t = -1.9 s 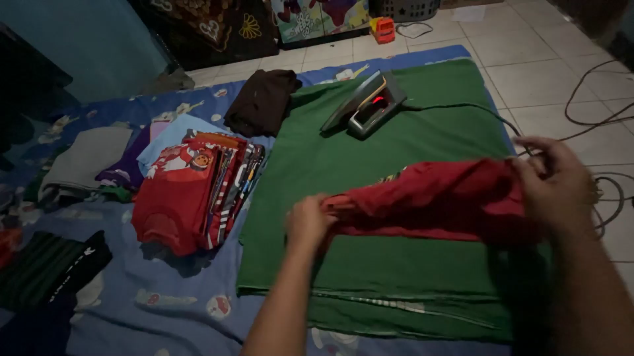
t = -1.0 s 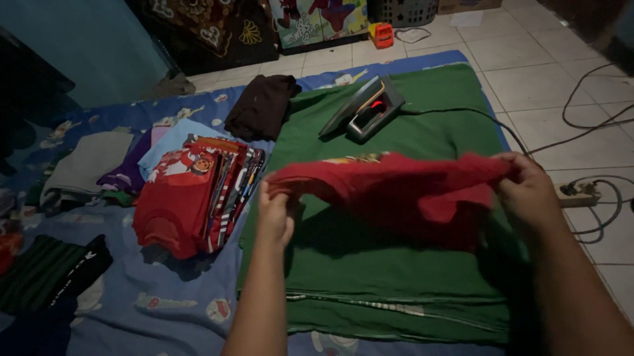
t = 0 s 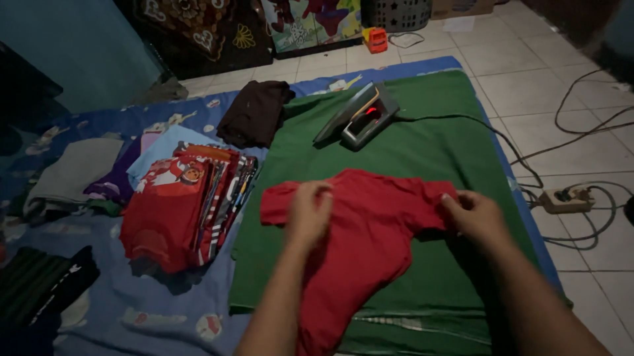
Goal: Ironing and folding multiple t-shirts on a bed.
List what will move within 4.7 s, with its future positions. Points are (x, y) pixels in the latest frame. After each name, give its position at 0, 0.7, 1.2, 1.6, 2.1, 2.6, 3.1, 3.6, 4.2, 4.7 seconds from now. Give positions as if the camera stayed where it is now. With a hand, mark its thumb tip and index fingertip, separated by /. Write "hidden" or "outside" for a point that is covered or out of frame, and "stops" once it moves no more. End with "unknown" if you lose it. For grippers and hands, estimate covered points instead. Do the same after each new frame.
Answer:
red t-shirt with truck print: (357, 237) (355, 227) (336, 243) stops
electric iron: (359, 117) (359, 117) (359, 117) (359, 117) (359, 117) (359, 117) (359, 117) (357, 109) (394, 141) (411, 196)
left hand: (328, 196)/(327, 187) (311, 186)/(303, 183) (380, 209)/(380, 184) (406, 237)/(383, 189) (406, 237)/(382, 188) (404, 222)/(385, 188) (415, 228)/(388, 179) (375, 186)/(366, 170) (356, 194)/(359, 185) (363, 204)/(351, 185)
right hand: (445, 200)/(454, 201) (439, 172)/(443, 170) (384, 228)/(381, 197) (459, 197)/(463, 172) (506, 205)/(526, 206) (436, 193)/(438, 172) (462, 178)/(475, 157) (368, 139)/(361, 128) (403, 128)/(409, 113) (393, 179)/(404, 168)

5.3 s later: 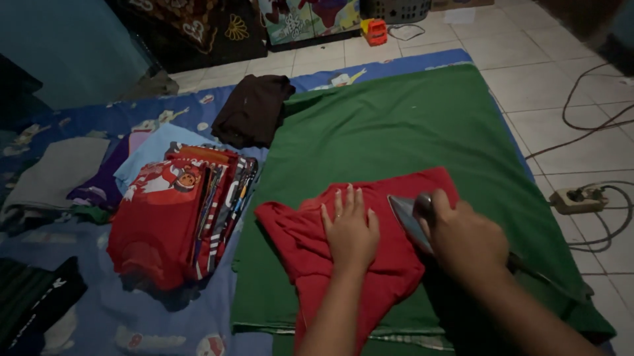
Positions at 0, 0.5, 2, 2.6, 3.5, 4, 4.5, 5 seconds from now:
red t-shirt with truck print: (347, 247) (347, 247) (347, 247) (355, 254) (321, 79) (311, 182) (315, 184) (315, 186)
electric iron: (431, 227) (434, 196) (462, 179) (506, 169) stops
left hand: (371, 212)/(356, 189) (371, 212)/(357, 190) (369, 213)/(355, 190) (331, 207)/(318, 182) (236, 20)/outside (284, 220)/(273, 201) (366, 240)/(364, 229) (381, 231)/(378, 211)
right hand: (418, 220)/(440, 208) (420, 173)/(441, 166) (442, 159)/(468, 148) (433, 199)/(421, 177) (468, 13)/outside (436, 217)/(431, 200) (445, 219)/(441, 210) (391, 235)/(384, 204)

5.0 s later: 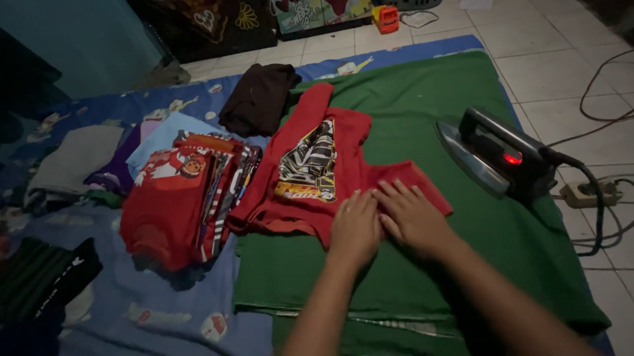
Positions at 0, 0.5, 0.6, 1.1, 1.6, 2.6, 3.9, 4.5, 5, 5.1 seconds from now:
electric iron: (497, 156) (480, 148) (482, 146) (484, 179) (398, 213) (369, 193) (395, 183) (468, 167) (473, 179) (473, 179)
left hand: (376, 216)/(373, 196) (418, 208)/(397, 174) (429, 207)/(406, 169) (375, 199)/(366, 174) (364, 234)/(345, 197) (353, 212)/(346, 187) (381, 223)/(376, 192) (380, 210)/(377, 195) (374, 222)/(385, 230) (346, 211)/(366, 211)
right hand: (385, 219)/(379, 189) (474, 158)/(483, 124) (484, 156)/(491, 114) (473, 163)/(492, 154) (385, 195)/(399, 174) (374, 168)/(390, 160) (395, 157)/(415, 147) (468, 135)/(495, 122) (401, 167)/(401, 169) (409, 171)/(406, 171)

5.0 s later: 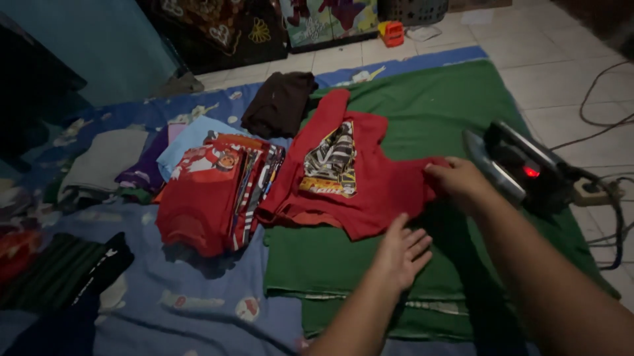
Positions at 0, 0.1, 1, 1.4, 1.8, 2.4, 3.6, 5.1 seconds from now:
red t-shirt with truck print: (342, 170) (340, 170) (312, 186) (358, 156) (367, 70) (390, 149) (391, 160) (391, 160)
electric iron: (518, 166) (518, 166) (518, 166) (518, 166) (518, 166) (518, 166) (525, 145) (342, 203)
left hand: (402, 218)/(411, 227) (376, 207)/(394, 208) (257, 170)/(273, 158) (210, 154)/(244, 132) (257, 41)/(271, 38) (320, 193)/(324, 192) (308, 212)/(306, 198) (281, 213)/(272, 201)
right hand: (427, 166)/(427, 168) (437, 168)/(433, 169) (408, 127)/(404, 130) (561, 92)/(511, 92) outside (492, 146)/(491, 146) (532, 130)/(567, 127) (327, 196)/(329, 184)

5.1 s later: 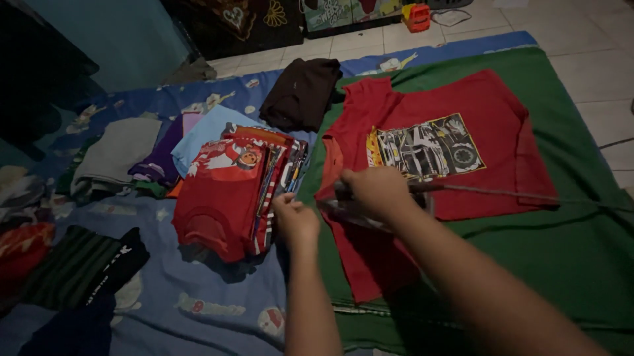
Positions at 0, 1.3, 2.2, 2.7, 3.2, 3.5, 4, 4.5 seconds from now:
red t-shirt with truck print: (421, 156) (421, 156) (421, 156) (430, 158) (460, 151) stops
electric iron: (371, 206) (481, 193) (568, 183) (570, 189) (568, 188) (548, 188) (509, 197) (498, 184)
left hand: (299, 209)/(290, 196) (337, 201)/(325, 206) (324, 199)/(316, 198) (343, 210)/(313, 209) (336, 235)/(335, 219) (344, 232)/(342, 209) (339, 233)/(337, 210) (337, 216)/(338, 198)
right hand: (350, 193)/(353, 181) (469, 201)/(468, 168) (536, 175)/(570, 162) (541, 183)/(560, 153) (549, 198)/(552, 167) (538, 200)/(540, 173) (490, 207)/(487, 178) (478, 187)/(484, 158)

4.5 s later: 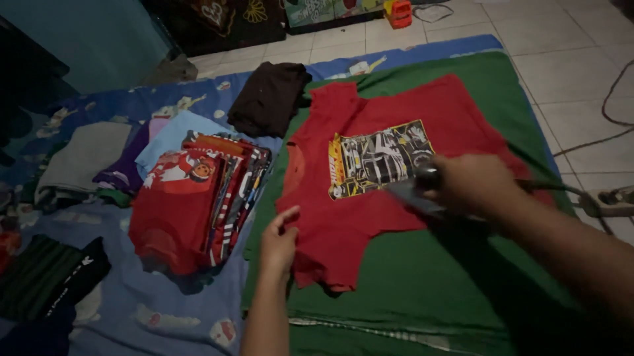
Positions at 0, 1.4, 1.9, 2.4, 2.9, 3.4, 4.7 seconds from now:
red t-shirt with truck print: (382, 168) (382, 168) (382, 168) (365, 185) (384, 210) (387, 216) (395, 217)
electric iron: (441, 195) (531, 146) (515, 142) (530, 141) (530, 141) (518, 137) (487, 148)
left hand: (294, 225)/(296, 207) (290, 223)/(287, 202) (275, 229)/(273, 214) (274, 226)/(276, 210) (277, 256)/(276, 249) (291, 216)/(275, 210) (301, 216)/(300, 194)
right hand: (426, 197)/(434, 168) (523, 116)/(558, 103) (505, 123)/(528, 110) (483, 204)/(508, 183) (563, 208)/(557, 200) (508, 129)/(519, 98) (475, 142)/(502, 118)

